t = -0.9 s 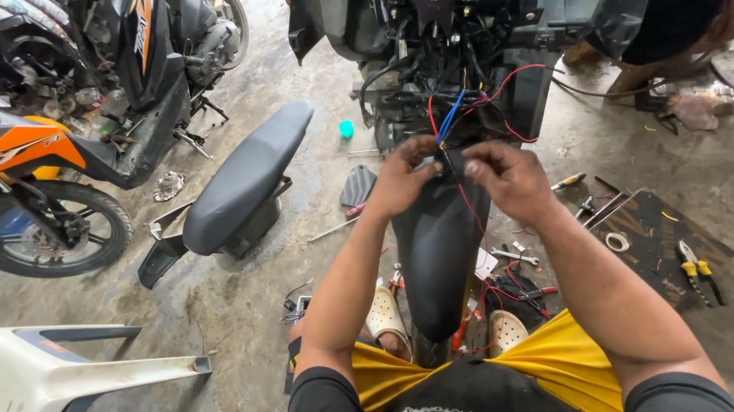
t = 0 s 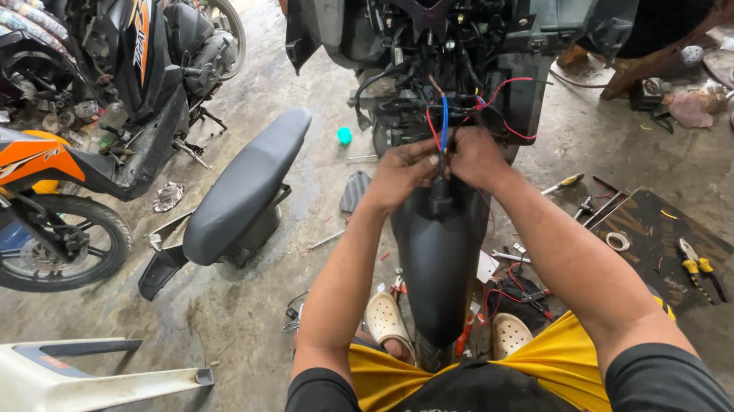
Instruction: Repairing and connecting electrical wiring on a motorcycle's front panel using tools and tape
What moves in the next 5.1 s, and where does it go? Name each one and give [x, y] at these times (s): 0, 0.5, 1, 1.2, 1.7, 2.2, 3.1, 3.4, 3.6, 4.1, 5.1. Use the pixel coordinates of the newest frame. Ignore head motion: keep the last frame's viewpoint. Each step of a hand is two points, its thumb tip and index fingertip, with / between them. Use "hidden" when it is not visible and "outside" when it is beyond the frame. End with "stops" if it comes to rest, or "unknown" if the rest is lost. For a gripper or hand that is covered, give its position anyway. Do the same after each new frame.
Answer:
black relay with red and blue wires: [443, 183] [448, 158] [458, 164] [469, 168] [466, 169] [453, 176] [458, 174] [469, 165] [477, 167] [483, 162] [484, 154]
left hand: [439, 159]/[443, 139] [442, 156]/[446, 147] [419, 167]/[421, 142] [394, 182]/[399, 172] [362, 216]/[375, 218] [530, 285]/[525, 265] [487, 284]/[471, 276] [465, 172]/[481, 137] [445, 163]/[446, 115] [473, 162]/[489, 137] [473, 160]/[475, 155]
right hand: [448, 154]/[447, 152] [449, 160]/[452, 147] [453, 149]/[451, 148] [463, 139]/[459, 140] [460, 141]/[457, 143] [495, 164]/[488, 163] [485, 162]/[474, 152] [501, 181]/[487, 176] [520, 186]/[503, 179] [564, 207]/[545, 202] [672, 248]/[673, 240]

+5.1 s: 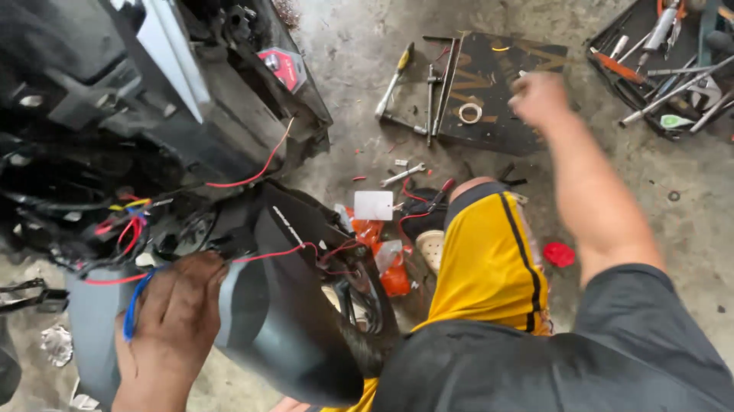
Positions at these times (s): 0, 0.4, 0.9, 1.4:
black relay with red and blue wires: [227, 246] [203, 237] [215, 288] [174, 367]
roll of black electrical tape: [470, 113] [452, 135] [417, 177] [332, 291]
left hand: [217, 270]/[214, 262] [216, 284]/[229, 258] [251, 333]/[232, 316] [241, 404]/[240, 385]
right hand: [516, 101]/[513, 89] [450, 126]/[455, 118] [410, 199]/[402, 161] [348, 270]/[316, 268]

